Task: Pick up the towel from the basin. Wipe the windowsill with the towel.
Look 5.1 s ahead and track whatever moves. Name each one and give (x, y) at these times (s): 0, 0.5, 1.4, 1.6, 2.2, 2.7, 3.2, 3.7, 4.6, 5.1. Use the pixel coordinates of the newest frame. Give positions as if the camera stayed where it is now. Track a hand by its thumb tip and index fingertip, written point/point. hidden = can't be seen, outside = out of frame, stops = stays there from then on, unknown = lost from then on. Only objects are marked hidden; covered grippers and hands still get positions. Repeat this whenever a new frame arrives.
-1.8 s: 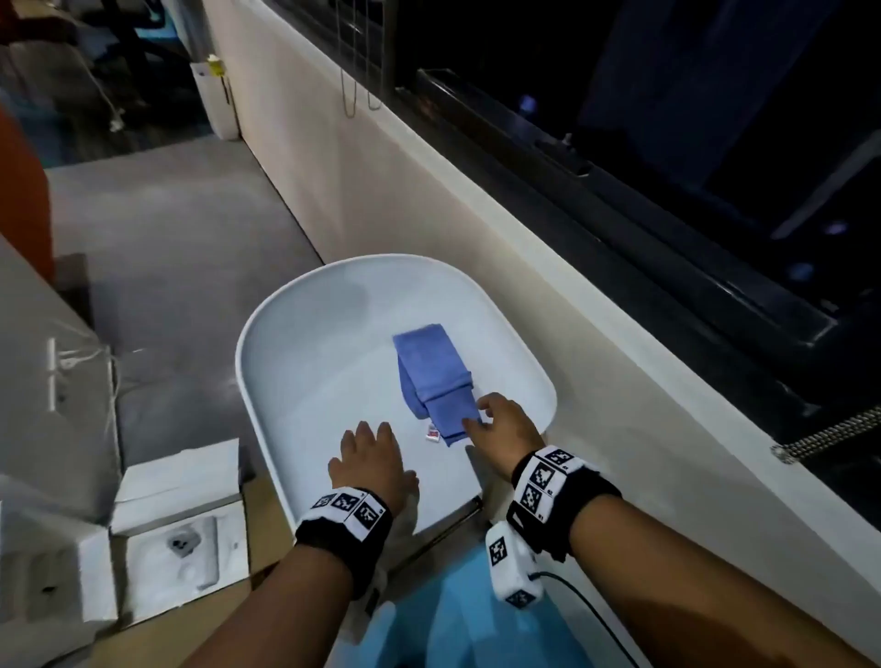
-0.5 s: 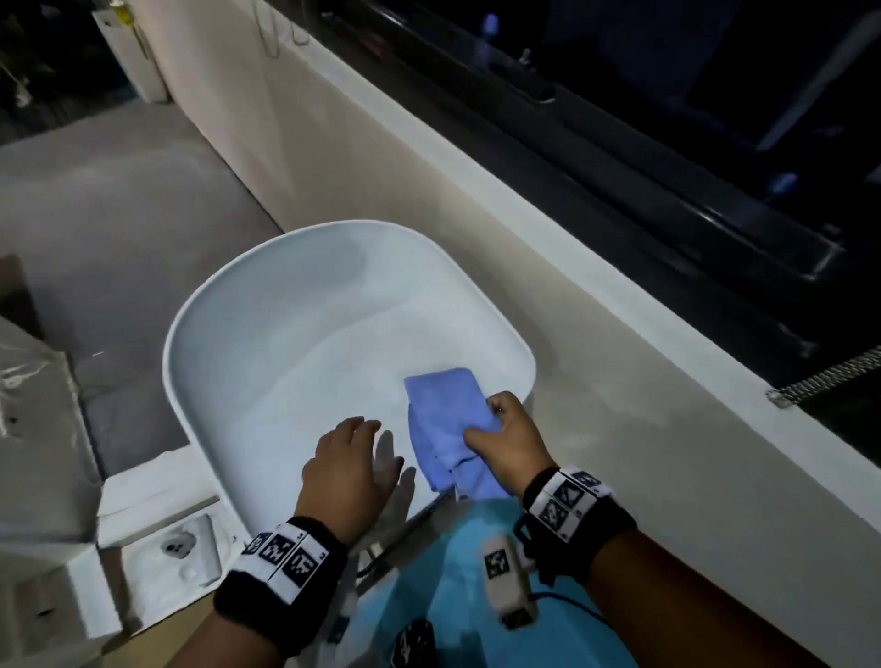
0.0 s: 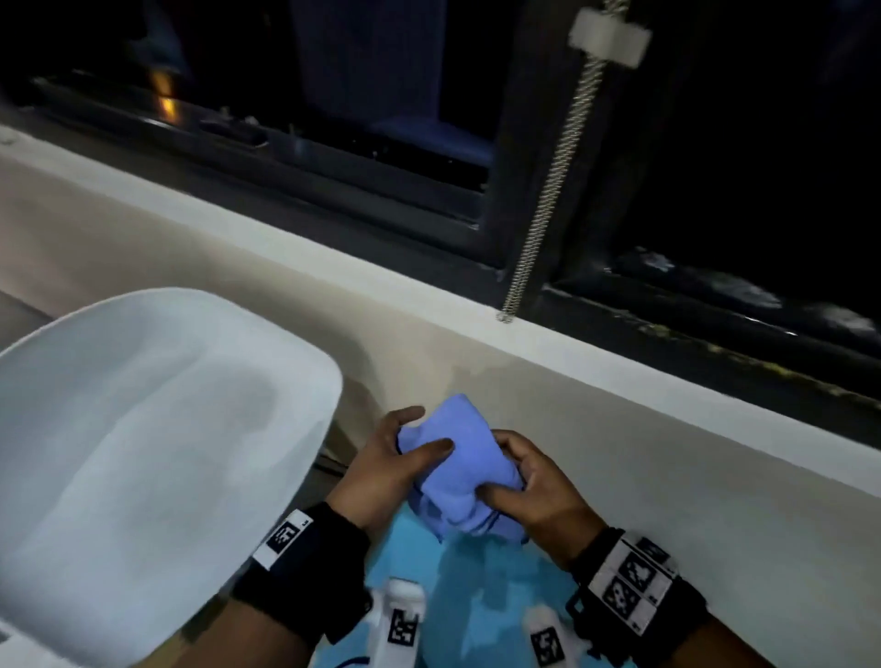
blue towel: (460, 466) outside outside outside outside outside outside outside outside outside
left hand: (450, 442)/(428, 413) outside outside outside outside outside outside outside outside outside
right hand: (482, 480)/(475, 442) outside outside outside outside outside outside outside outside outside

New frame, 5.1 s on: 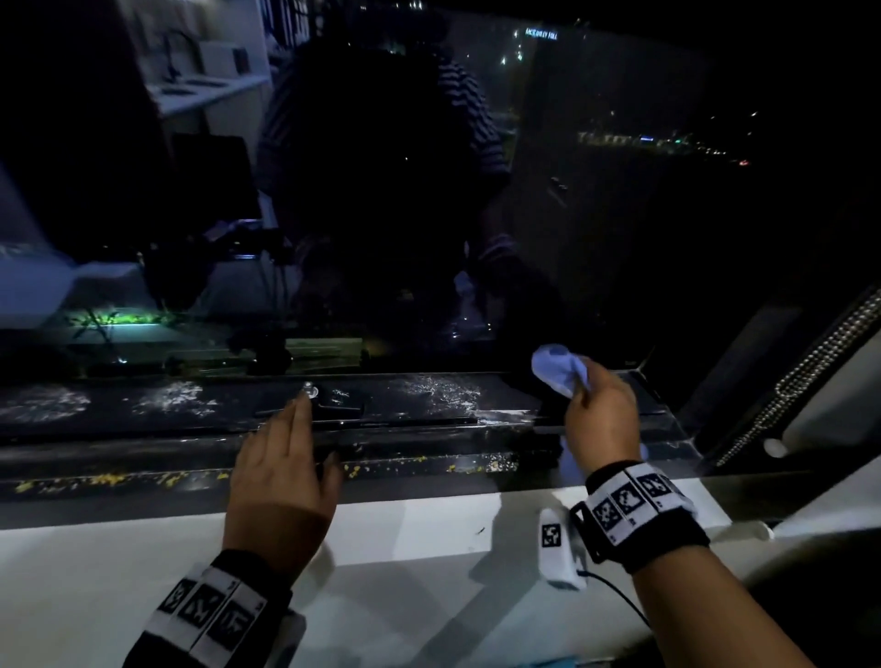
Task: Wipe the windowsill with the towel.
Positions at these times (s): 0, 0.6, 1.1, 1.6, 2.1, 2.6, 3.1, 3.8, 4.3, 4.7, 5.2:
blue towel: (562, 373) (508, 401) (474, 411) (504, 385) (414, 413) (404, 409) (409, 399) (499, 406) (480, 405) (477, 411) (449, 415)
right hand: (582, 389)/(566, 375) (534, 381)/(524, 374) (479, 439)/(463, 411) (501, 391)/(498, 386) (440, 421)/(411, 409) (425, 423)/(395, 406) (430, 413)/(406, 392) (508, 436)/(500, 418) (499, 418)/(477, 384) (490, 450)/(481, 415) (475, 418)/(453, 387)

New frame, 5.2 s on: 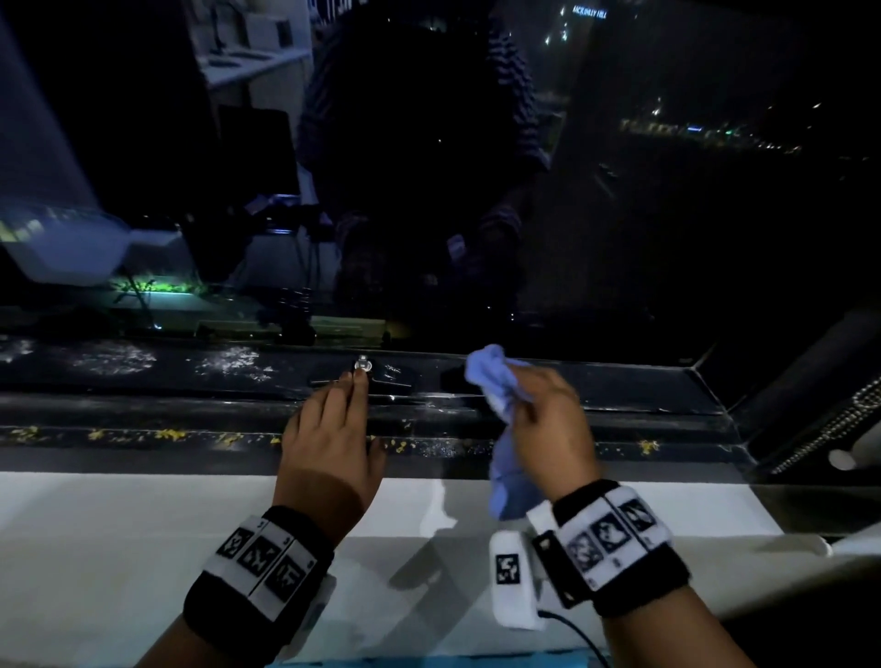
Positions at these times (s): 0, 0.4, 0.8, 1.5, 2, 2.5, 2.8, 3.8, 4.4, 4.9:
blue towel: (501, 399) (463, 397) (562, 393) (552, 397) (482, 397) (524, 392) (483, 379) (492, 409) (478, 431) (517, 405)
left hand: (378, 449)/(357, 381) (379, 448)/(358, 380) (380, 448)/(357, 380) (381, 449)/(357, 381) (383, 447)/(358, 381) (380, 444)/(355, 380) (378, 447)/(356, 381) (375, 437)/(371, 384) (443, 425)/(441, 393) (487, 379)/(487, 355)
right hand: (528, 404)/(506, 372) (486, 445)/(463, 393) (585, 405)/(561, 370) (572, 408)/(556, 379) (499, 442)/(477, 404) (539, 428)/(531, 397) (490, 371)/(481, 355) (518, 406)/(489, 384) (490, 421)/(469, 401) (515, 443)/(528, 401)

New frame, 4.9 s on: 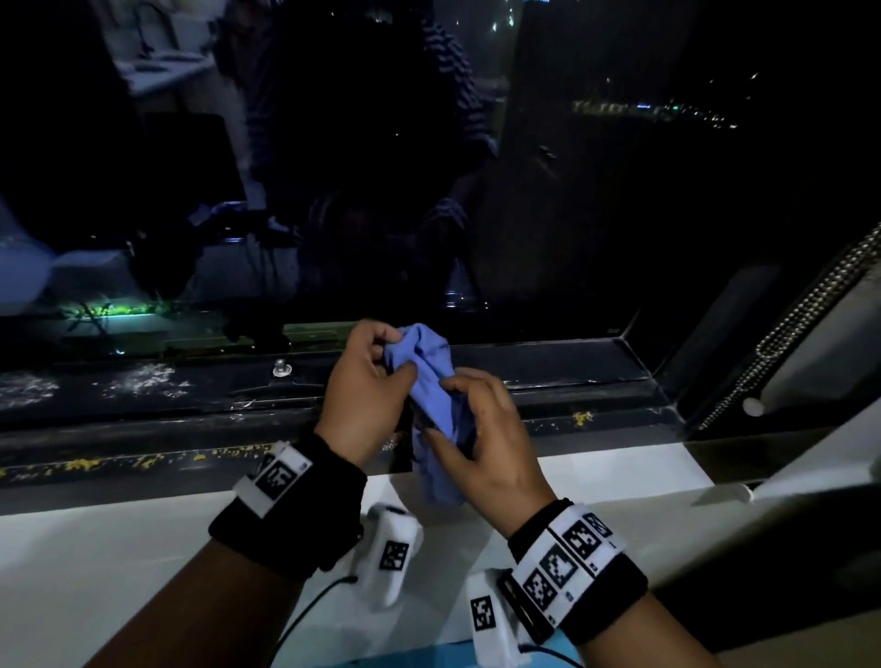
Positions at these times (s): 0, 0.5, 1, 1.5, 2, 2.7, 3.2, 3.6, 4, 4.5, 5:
blue towel: (434, 393) (456, 378) (440, 378) (453, 380) (436, 370) (396, 384) (468, 408) (452, 414) (514, 422) (447, 434) (478, 380)
left hand: (404, 369)/(400, 345) (480, 421)/(461, 375) (430, 423)/(445, 388) (432, 421)/(449, 391) (442, 447)/(456, 386) (301, 419)/(288, 377) stops
right hand: (433, 430)/(443, 387) (530, 430)/(532, 402) (525, 429)/(529, 403) (521, 424)/(516, 402) (453, 397)/(438, 385) (392, 406)/(395, 378) (475, 394)/(472, 380) (453, 390)/(451, 384) (521, 390)/(522, 381) (458, 402)/(454, 390) (479, 408)/(479, 392)

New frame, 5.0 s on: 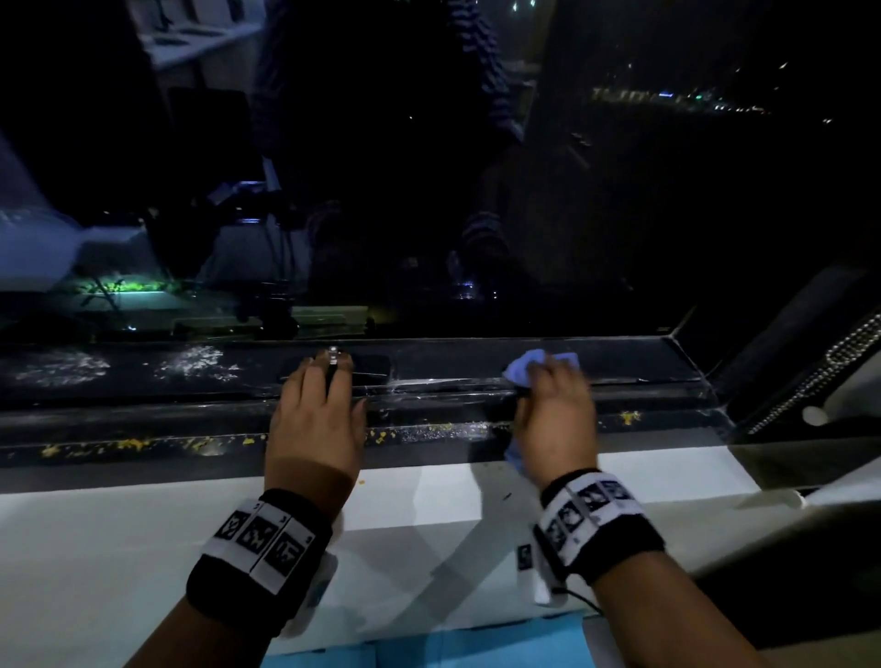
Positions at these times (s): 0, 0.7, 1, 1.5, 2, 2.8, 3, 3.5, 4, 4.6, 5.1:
blue towel: (530, 375) (582, 401) (466, 355) (548, 368) (543, 375) (622, 369) (615, 350) (602, 367) (541, 393) (658, 453) (655, 463)
right hand: (532, 403)/(528, 386) (589, 384)/(581, 377) (461, 376)/(455, 369) (559, 362)/(541, 339) (549, 353)/(540, 343) (634, 360)/(627, 344) (611, 371)/(599, 353) (610, 406)/(602, 366) (557, 425)/(535, 379) (702, 421)/(696, 395) (680, 426)/(681, 419)

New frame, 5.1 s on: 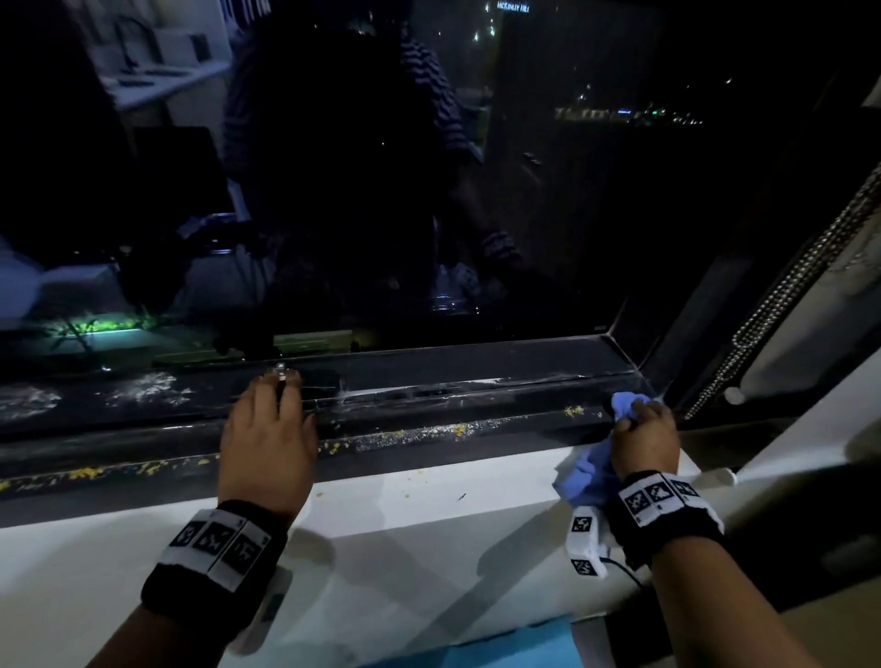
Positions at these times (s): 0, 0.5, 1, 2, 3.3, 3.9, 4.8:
blue towel: (602, 455) (570, 468) (462, 500) (462, 501) (355, 521) (386, 512) (340, 447)
left hand: (307, 424)/(288, 383) (304, 420)/(289, 381) (303, 426)/(287, 381) (255, 446)/(252, 393) (239, 463)/(235, 406) (248, 464)/(237, 408) (331, 491)/(346, 444)
right hand: (619, 417)/(623, 411) (597, 429)/(596, 413) (481, 447)/(476, 424) (489, 447)/(496, 428) (353, 466)/(360, 454) (390, 451)/(396, 437) (413, 427)/(414, 397)

